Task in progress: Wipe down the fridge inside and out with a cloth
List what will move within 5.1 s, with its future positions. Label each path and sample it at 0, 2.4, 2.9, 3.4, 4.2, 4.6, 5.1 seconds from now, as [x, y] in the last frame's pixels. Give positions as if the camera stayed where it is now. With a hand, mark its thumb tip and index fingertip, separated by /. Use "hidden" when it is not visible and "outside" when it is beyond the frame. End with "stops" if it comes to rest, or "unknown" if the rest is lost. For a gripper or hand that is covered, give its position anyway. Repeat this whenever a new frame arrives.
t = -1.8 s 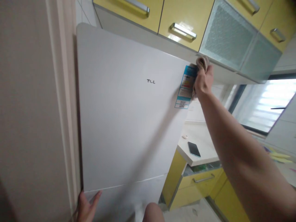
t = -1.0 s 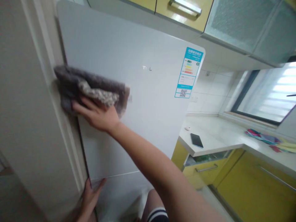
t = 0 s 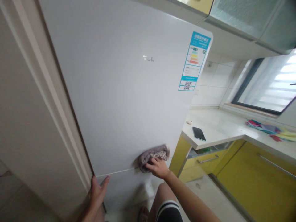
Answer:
gray-brown patterned cloth: [154, 157] outside [119, 172] [186, 95] [164, 81] [133, 109] [131, 90]
right hand: [151, 166]/[145, 165] outside [115, 163]/[109, 162] [169, 110]/[176, 97] [148, 99]/[152, 80] [143, 119]/[131, 121] [127, 108]/[118, 99]

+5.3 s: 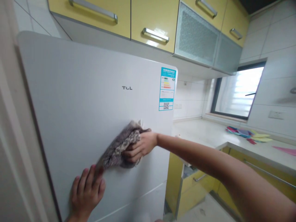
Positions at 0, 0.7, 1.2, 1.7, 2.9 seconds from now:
gray-brown patterned cloth: [124, 147] [173, 141] [173, 132] [121, 44] [141, 74]
right hand: [136, 156]/[130, 162] [171, 141]/[172, 135] [175, 127]/[171, 124] [100, 30]/[112, 46] [131, 93]/[127, 78]

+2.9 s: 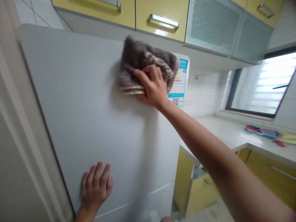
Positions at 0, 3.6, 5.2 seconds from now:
gray-brown patterned cloth: [147, 67] outside hidden
left hand: [109, 173]/[108, 166] outside/[103, 210] unknown
right hand: [136, 88]/[132, 71] [152, 220]/[143, 196] [178, 136]/[182, 131]

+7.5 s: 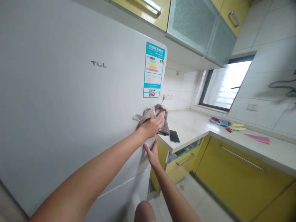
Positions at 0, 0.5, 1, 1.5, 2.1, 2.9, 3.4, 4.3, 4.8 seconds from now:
gray-brown patterned cloth: [154, 119] [115, 163] [119, 166] [123, 169] [78, 48] [87, 181] [115, 51] [145, 167] outside
left hand: [158, 128]/[164, 119] [114, 168]/[129, 158] unknown
right hand: [145, 144]/[151, 136] [143, 153]/[149, 144] [143, 152]/[150, 145] [144, 152]/[149, 145] [143, 152]/[150, 146] [144, 152]/[150, 145] [143, 152]/[150, 145] [141, 217]/[144, 203] [147, 186]/[149, 176]

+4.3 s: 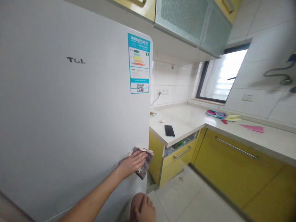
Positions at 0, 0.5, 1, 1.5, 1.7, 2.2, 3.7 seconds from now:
gray-brown patterned cloth: [140, 162] outside [88, 130] outside [95, 39] [75, 164] outside
left hand: [140, 163]/[145, 160] outside [85, 136]/[101, 136] [50, 6]/outside [112, 71]/[116, 42] [76, 165]/[91, 155] [28, 57]/outside
right hand: [139, 208]/[142, 196] [143, 180]/[145, 170] [153, 43]/[146, 56] [137, 36]/[134, 33] [138, 35]/[135, 31] [139, 33]/[135, 34] [144, 35]/[139, 35]

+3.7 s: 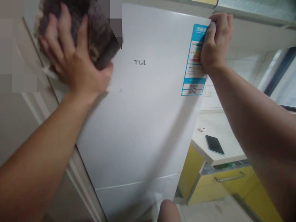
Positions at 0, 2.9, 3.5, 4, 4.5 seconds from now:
gray-brown patterned cloth: [79, 40] [183, 48] [151, 165] [123, 153] [80, 58]
left hand: [109, 63]/[82, 18] [186, 80]/[204, 41] [149, 171]/[160, 166] [116, 155]/[133, 151] [114, 95]/[100, 60]
right hand: [213, 23]/[204, 25] [203, 30]/[197, 25] [205, 25]/[201, 21] stops

